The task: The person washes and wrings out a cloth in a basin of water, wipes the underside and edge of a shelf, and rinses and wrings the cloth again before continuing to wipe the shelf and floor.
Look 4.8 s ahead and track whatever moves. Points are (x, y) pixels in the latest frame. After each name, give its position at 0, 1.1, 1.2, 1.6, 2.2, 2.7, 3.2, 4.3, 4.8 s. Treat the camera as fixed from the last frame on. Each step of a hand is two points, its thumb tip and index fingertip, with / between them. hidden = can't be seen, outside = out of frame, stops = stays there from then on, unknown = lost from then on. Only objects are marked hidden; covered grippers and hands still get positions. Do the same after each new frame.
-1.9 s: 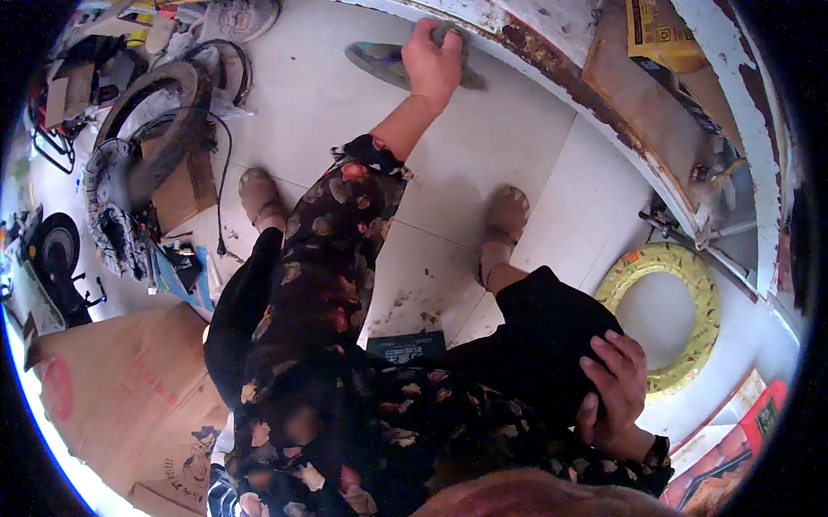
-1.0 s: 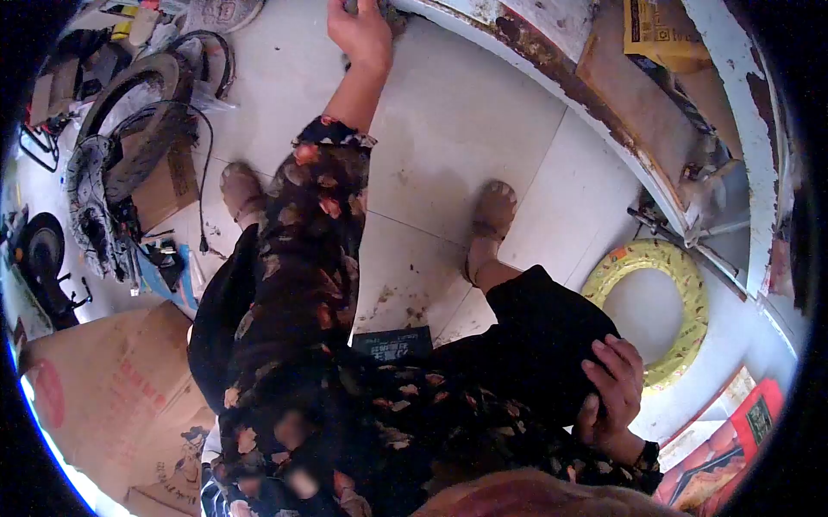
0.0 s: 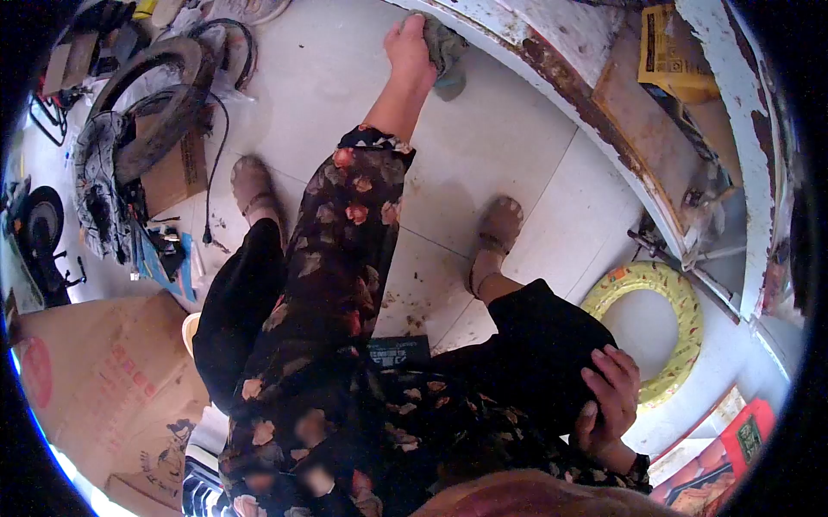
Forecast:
gray-green cleaning cloth: (445, 54) (439, 54) (430, 55) (449, 75) (577, 141) (568, 138) (530, 219) (433, 291) (503, 264)
left hand: (422, 13)/(425, 16) (408, 19)/(407, 19) (402, 17)/(394, 15) (509, 68)/(499, 56) (570, 115)/(565, 108) (569, 119)/(564, 110) (553, 197)/(567, 179) (381, 457)/(392, 441) outside
right hand: (592, 400)/(591, 372) (586, 399)/(584, 370) (585, 399)/(584, 369) (579, 400)/(580, 368) (579, 404)/(580, 374) (568, 412)/(573, 375) (580, 235)/(590, 194) (499, 247)/(492, 228) (642, 238)/(596, 192)

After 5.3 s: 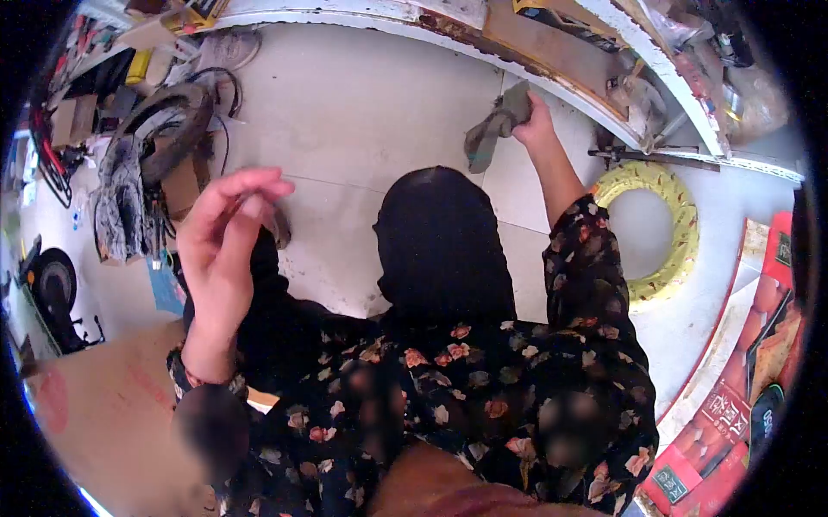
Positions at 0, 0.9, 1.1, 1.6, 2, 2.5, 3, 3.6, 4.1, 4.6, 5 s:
gray-green cleaning cloth: (498, 124) (428, 43) (459, 78) (441, 80) (442, 69) (506, 96) (483, 78) (495, 89) (498, 91) (494, 90) (515, 98)
left hand: (252, 199)/(268, 175) (280, 191)/(297, 181) (268, 190)/(286, 179) (274, 191)/(284, 177) (272, 185)/(284, 171) (241, 203)/(250, 195) (270, 187)/(280, 170) (279, 174)/(288, 158) (314, 147)/(329, 131) (323, 135)/(333, 121) (304, 142)/(318, 130)
right hand: (530, 91)/(513, 87) (489, 42)/(492, 41) (502, 70)/(502, 68) (456, 46)/(455, 44) (496, 53)/(495, 54) (558, 87)/(556, 85) (524, 72)/(524, 74) (542, 80)/(539, 84) (534, 76)/(533, 81) (520, 73)/(521, 76) (543, 85)/(539, 90)

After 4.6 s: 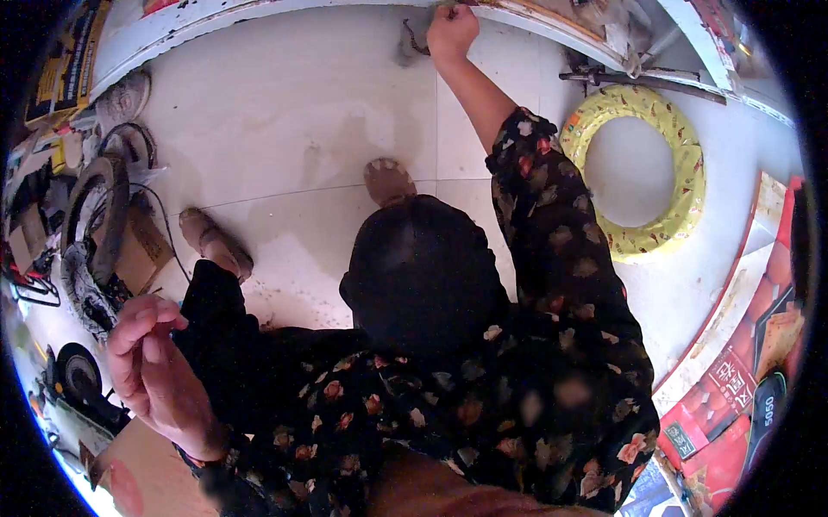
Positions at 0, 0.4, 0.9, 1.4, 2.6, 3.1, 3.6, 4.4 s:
gray-green cleaning cloth: (415, 40) (447, 41) (462, 63) (463, 35) (352, 65) (307, 162) (521, 123) (360, 100)
left hand: (149, 346)/(149, 315) (144, 347)/(148, 320) (134, 356)/(133, 326) (133, 362)/(129, 330) (119, 345)/(115, 318) (123, 340)/(118, 314) (123, 279)/(126, 253) (139, 258)/(144, 234)
right hand: (445, 9)/(448, 13) (481, 17)/(478, 23) (522, 45)/(508, 30) (505, 23)/(495, 15) (337, 75)/(355, 46) (317, 171)/(298, 160) (531, 109)/(553, 109) (386, 102)/(385, 79)

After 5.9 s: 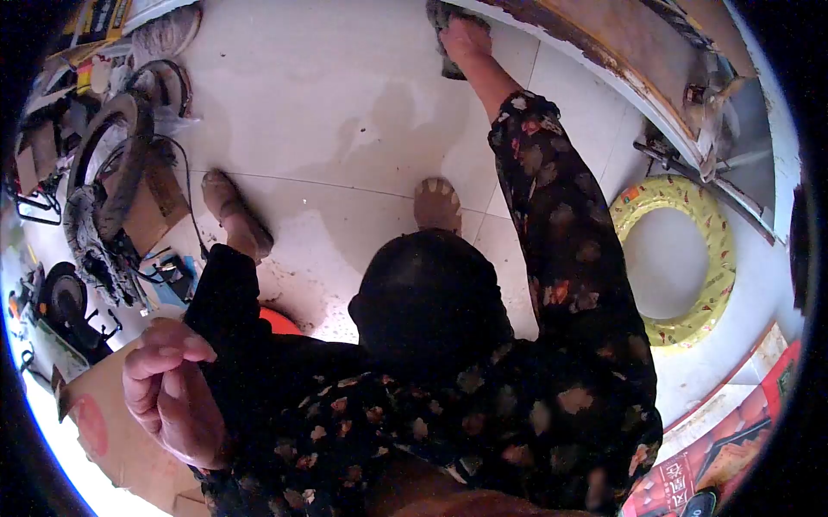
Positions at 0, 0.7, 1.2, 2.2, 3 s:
gray-green cleaning cloth: (449, 32) (444, 34) (465, 54) (480, 63) (508, 86)
left hand: (174, 372)/(179, 355) (172, 335)/(178, 310) (182, 349)/(188, 326) (178, 315)/(188, 287) (182, 345)/(187, 324)
right hand: (453, 29)/(464, 20) (445, 31)/(451, 26) (472, 55)/(480, 48) (480, 32)/(482, 18) (512, 89)/(523, 80)

